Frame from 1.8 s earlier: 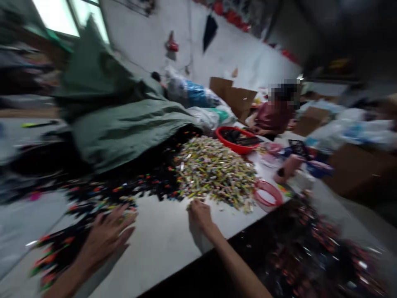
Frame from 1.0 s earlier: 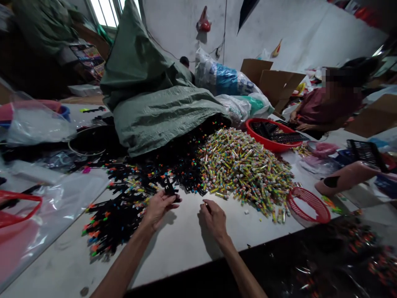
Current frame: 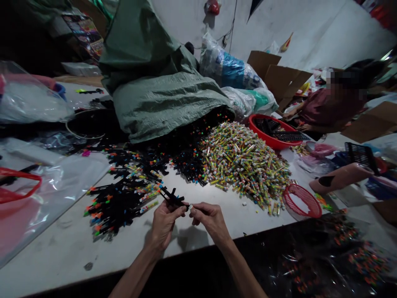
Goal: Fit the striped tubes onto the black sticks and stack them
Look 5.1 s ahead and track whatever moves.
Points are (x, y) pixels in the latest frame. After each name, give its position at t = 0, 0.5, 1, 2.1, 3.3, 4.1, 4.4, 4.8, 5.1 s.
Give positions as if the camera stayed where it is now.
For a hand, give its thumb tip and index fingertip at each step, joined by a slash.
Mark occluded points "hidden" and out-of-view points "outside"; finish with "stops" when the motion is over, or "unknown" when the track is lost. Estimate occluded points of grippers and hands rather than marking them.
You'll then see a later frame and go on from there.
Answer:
black stick: hidden hidden hidden hidden hidden (187, 206) (188, 212) (188, 212) (180, 219)
striped tube: hidden hidden hidden (221, 199) (220, 198) (203, 200) (199, 207) (197, 209) (191, 219)
left hand: (187, 207)/(181, 200) (130, 178)/(113, 169) (167, 163)/(169, 161) (182, 204)/(178, 197) (130, 178)/(112, 168) (192, 205)/(193, 209) (191, 213)/(192, 215) (189, 213)/(189, 217) (187, 220)/(186, 224)
right hand: (192, 210)/(187, 209) (205, 189)/(203, 183) (217, 191)/(211, 189) (191, 206)/(191, 202) (220, 199)/(216, 194) (202, 197)/(206, 191) (201, 202)/(205, 201) (198, 206)/(198, 206) (190, 216)/(192, 222)

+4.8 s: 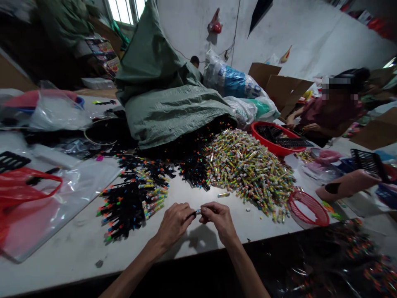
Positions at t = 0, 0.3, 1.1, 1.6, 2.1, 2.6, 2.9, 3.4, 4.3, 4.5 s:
black stick: (192, 214) (184, 221) hidden hidden hidden hidden hidden hidden hidden hidden
striped tube: (200, 212) (195, 221) (172, 195) (172, 195) (172, 195) (172, 195) (172, 195) hidden hidden hidden
black stick: hidden hidden hidden (191, 207) (189, 211) (173, 218) (171, 227) hidden hidden hidden
striped tube: (223, 195) (223, 195) (221, 191) (203, 204) (198, 209) (184, 219) (176, 227) hidden hidden hidden
left hand: (193, 215)/(193, 219) (191, 222)/(190, 227) (177, 171)/(180, 173) (194, 211)/(196, 208) (192, 213)/(192, 217) (175, 222)/(176, 222) (172, 227)/(170, 227) (145, 195)/(149, 188) (160, 166)/(166, 166) (170, 162)/(172, 161)
right hand: (202, 207)/(202, 209) (195, 218)/(196, 224) (217, 198)/(216, 194) (206, 202)/(207, 199) (203, 207)/(200, 206) (187, 221)/(184, 216) (175, 231)/(181, 237) (167, 179)/(167, 177) (201, 197)/(199, 194) (220, 193)/(217, 188)

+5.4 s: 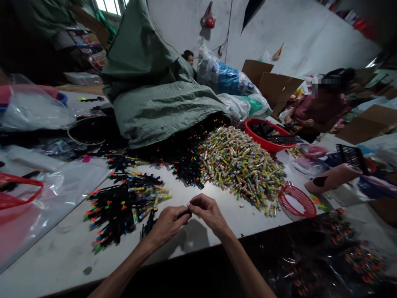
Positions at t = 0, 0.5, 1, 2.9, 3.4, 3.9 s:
black stick: (185, 214) (184, 216) (182, 230) hidden hidden hidden
striped tube: (190, 207) (192, 211) (187, 228) hidden hidden hidden
left hand: (190, 213)/(187, 223) (189, 217)/(189, 222) (187, 231)/(182, 242) unknown
right hand: (191, 206)/(192, 206) (194, 211)/(189, 211) (189, 228)/(184, 233) unknown

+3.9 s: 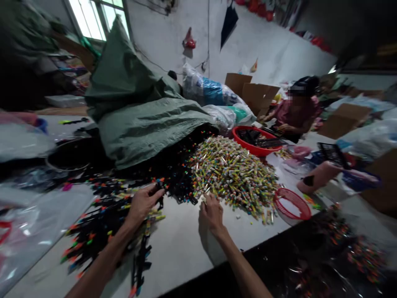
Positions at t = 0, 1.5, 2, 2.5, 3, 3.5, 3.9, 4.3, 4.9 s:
black stick: (156, 189) hidden hidden hidden (178, 225) (157, 216) hidden hidden hidden
striped tube: (204, 199) hidden hidden (211, 232) (202, 231) (183, 223) hidden hidden hidden
black stick: hidden hidden hidden hidden hidden hidden hidden (187, 195) (193, 227)
striped tube: hidden hidden hidden (206, 204) (206, 204) (206, 204) (204, 202) (209, 211) (203, 225)

